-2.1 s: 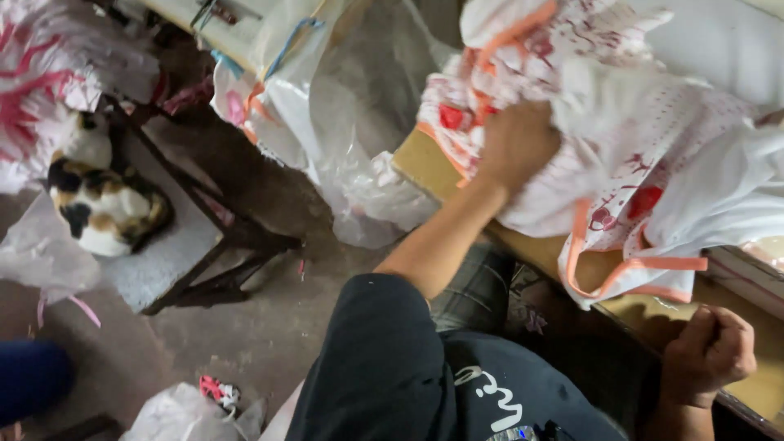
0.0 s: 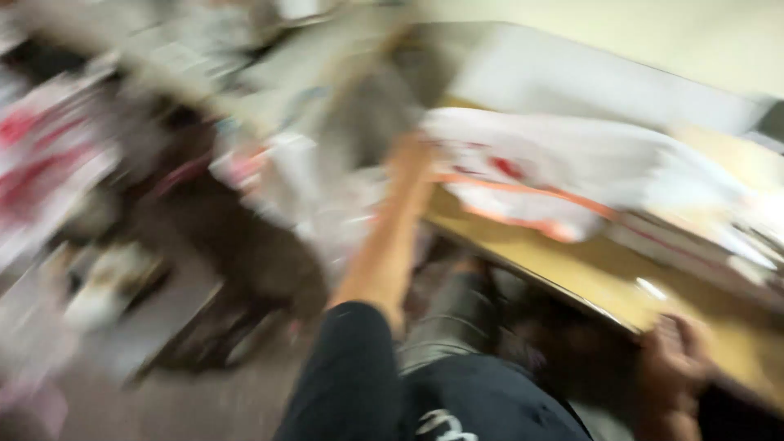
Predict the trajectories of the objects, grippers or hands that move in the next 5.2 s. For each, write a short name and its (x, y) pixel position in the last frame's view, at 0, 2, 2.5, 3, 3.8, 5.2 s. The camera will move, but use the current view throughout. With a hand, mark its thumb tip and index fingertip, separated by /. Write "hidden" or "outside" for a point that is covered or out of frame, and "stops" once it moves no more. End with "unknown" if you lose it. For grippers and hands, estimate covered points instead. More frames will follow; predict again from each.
bunch of white shirts with orange trim: (539, 169) (478, 142) (478, 142) (478, 142) (514, 162) (631, 143)
stack of dotted Hello Kitty shirts: hidden outside outside outside outside (485, 138)
right hand: (657, 325)/(648, 329) outside outside outside outside (696, 244)/(721, 234)

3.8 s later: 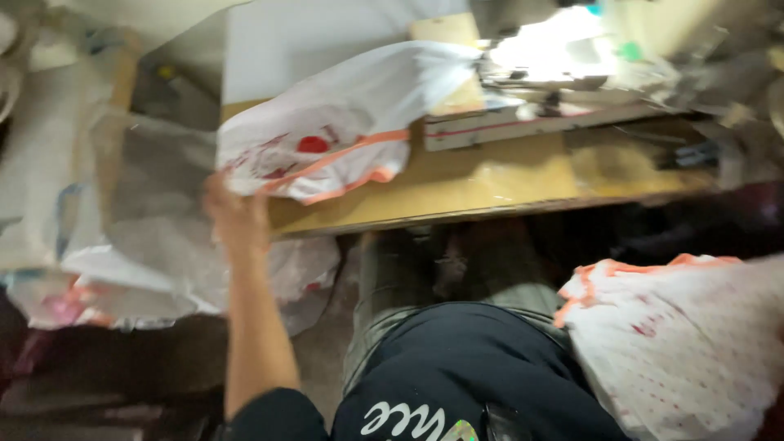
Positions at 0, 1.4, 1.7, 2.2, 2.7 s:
bunch of white shirts with orange trim: (325, 141) (398, 73) stops
stack of dotted Hello Kitty shirts: (680, 349) (278, 138) stops
single dotted Hello Kitty shirt: hidden (287, 131) (291, 133) (397, 251) (446, 185)
left hand: (265, 181)/(223, 167) (352, 179)/(350, 183) (354, 173)/(353, 177) (303, 286)/(331, 269) (483, 107)/(487, 66)
right hand: (782, 289)/(773, 276) (474, 138)/(484, 120) (386, 179)/(362, 143) (525, 224)/(516, 248) (477, 104)/(479, 98)

